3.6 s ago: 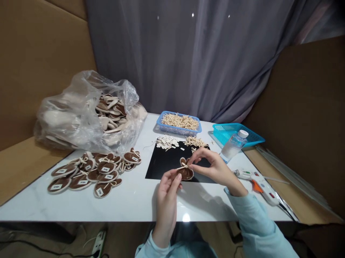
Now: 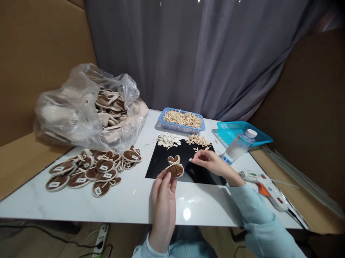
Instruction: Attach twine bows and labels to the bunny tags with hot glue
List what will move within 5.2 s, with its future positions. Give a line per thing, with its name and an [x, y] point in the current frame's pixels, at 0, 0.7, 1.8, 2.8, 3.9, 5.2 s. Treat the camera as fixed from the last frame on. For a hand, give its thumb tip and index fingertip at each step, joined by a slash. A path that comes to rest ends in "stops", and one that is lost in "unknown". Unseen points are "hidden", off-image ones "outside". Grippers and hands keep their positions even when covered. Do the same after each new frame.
brown bunny tag with twine bow: [175, 168] [175, 168] [176, 167] [176, 165] [178, 166] [187, 171]
small white label: [191, 160] [182, 177] [182, 177] [188, 173] [195, 174] [205, 179]
left hand: [168, 173]/[169, 170] [171, 173]/[170, 169] [171, 173]/[171, 170] [171, 173]/[170, 169] [173, 174]/[171, 170] [179, 178]/[175, 172]
right hand: [191, 160]/[193, 162] [183, 172]/[184, 172] [181, 172]/[184, 171] [180, 172]/[182, 167] [182, 173]/[184, 170] [193, 177]/[193, 174]

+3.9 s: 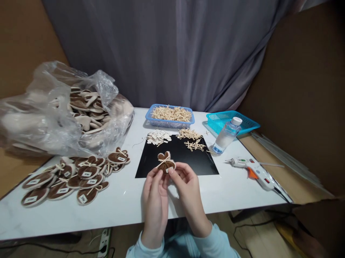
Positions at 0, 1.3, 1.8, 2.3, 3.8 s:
brown bunny tag with twine bow: [165, 163] [176, 166] [190, 176] [201, 185] [197, 191]
small white label: [169, 170] [179, 173] [194, 186] [203, 197] [202, 202]
left hand: [161, 171]/[159, 167] [167, 175]/[164, 169] [187, 189]/[188, 188] [172, 189]/[172, 193] [202, 200]/[192, 183]
right hand: [169, 169]/[172, 166] [182, 172]/[182, 168] [195, 189]/[198, 185] [207, 197]/[209, 193] [235, 193]/[218, 184]

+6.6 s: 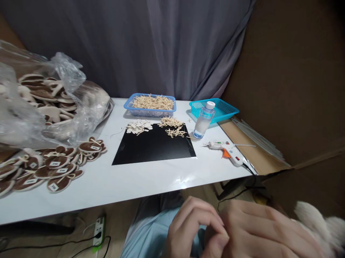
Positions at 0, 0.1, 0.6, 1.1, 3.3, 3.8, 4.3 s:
brown bunny tag with twine bow: [319, 231] [318, 230] [302, 219] [293, 215] hidden hidden [163, 177]
left hand: [226, 231]/[223, 237] [225, 233]/[222, 238] [203, 206]/[203, 213] [150, 162]/[152, 165] [75, 199]/[73, 187] [74, 214]/[79, 195] unknown
right hand: [289, 235]/[229, 201] [305, 245]/[228, 200] [267, 217]/[232, 206] [271, 226]/[226, 200] unknown

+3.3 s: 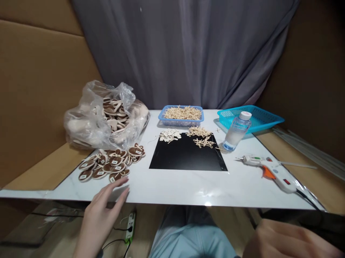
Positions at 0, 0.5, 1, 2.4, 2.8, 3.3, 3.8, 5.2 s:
brown bunny tag with twine bow: hidden hidden [197, 188] [195, 191] [195, 202] [195, 203] [198, 211] [198, 199]
small white label: hidden hidden [200, 199] hidden [201, 212] [200, 214] [202, 221] [202, 211]
left hand: [127, 192]/[125, 182] [125, 204]/[128, 189] unknown

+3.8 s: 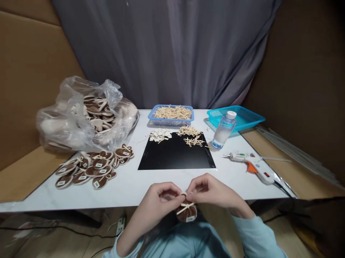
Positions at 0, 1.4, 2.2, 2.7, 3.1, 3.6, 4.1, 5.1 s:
brown bunny tag with twine bow: [187, 209] [187, 198] [189, 198] [189, 195] [178, 135] [179, 130] [179, 131] [181, 129]
small white label: [190, 219] [190, 208] [193, 208] [194, 204] [183, 141] hidden hidden [183, 133]
left hand: [185, 197]/[183, 200] [185, 201]/[183, 199] [188, 197]/[185, 199] [186, 192]/[184, 194] [179, 139]/[175, 139] [180, 134]/[181, 134] [180, 134]/[181, 133] [180, 134]/[181, 131]
right hand: [188, 200]/[187, 201] [196, 190]/[193, 189] [193, 200]/[195, 200] [193, 194]/[195, 195] [188, 139]/[185, 138] [182, 133]/[182, 133] [183, 133]/[183, 133] [191, 129]/[188, 128]

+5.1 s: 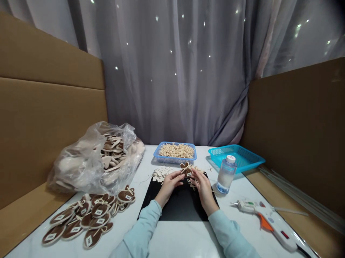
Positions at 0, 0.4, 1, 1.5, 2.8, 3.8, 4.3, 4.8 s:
brown bunny tag with twine bow: [186, 170] [186, 170] [185, 170] [186, 170] [188, 173] [184, 176] [182, 175] [163, 172]
small white label: [189, 174] [188, 174] [187, 172] [188, 173] [190, 178] [185, 182] [183, 181] [165, 177]
left hand: [186, 175]/[186, 171] [185, 174]/[185, 171] [184, 174]/[184, 173] [184, 174]/[183, 172] [186, 177]/[186, 175] [186, 178]/[186, 177] [183, 177]/[183, 177] [160, 173]/[162, 171]
right hand: [196, 171]/[192, 169] [193, 172]/[191, 171] [195, 170]/[190, 173] [192, 173]/[188, 178] [194, 170]/[189, 170] [186, 179]/[185, 179] [186, 178]/[186, 177] [186, 181]/[187, 180]

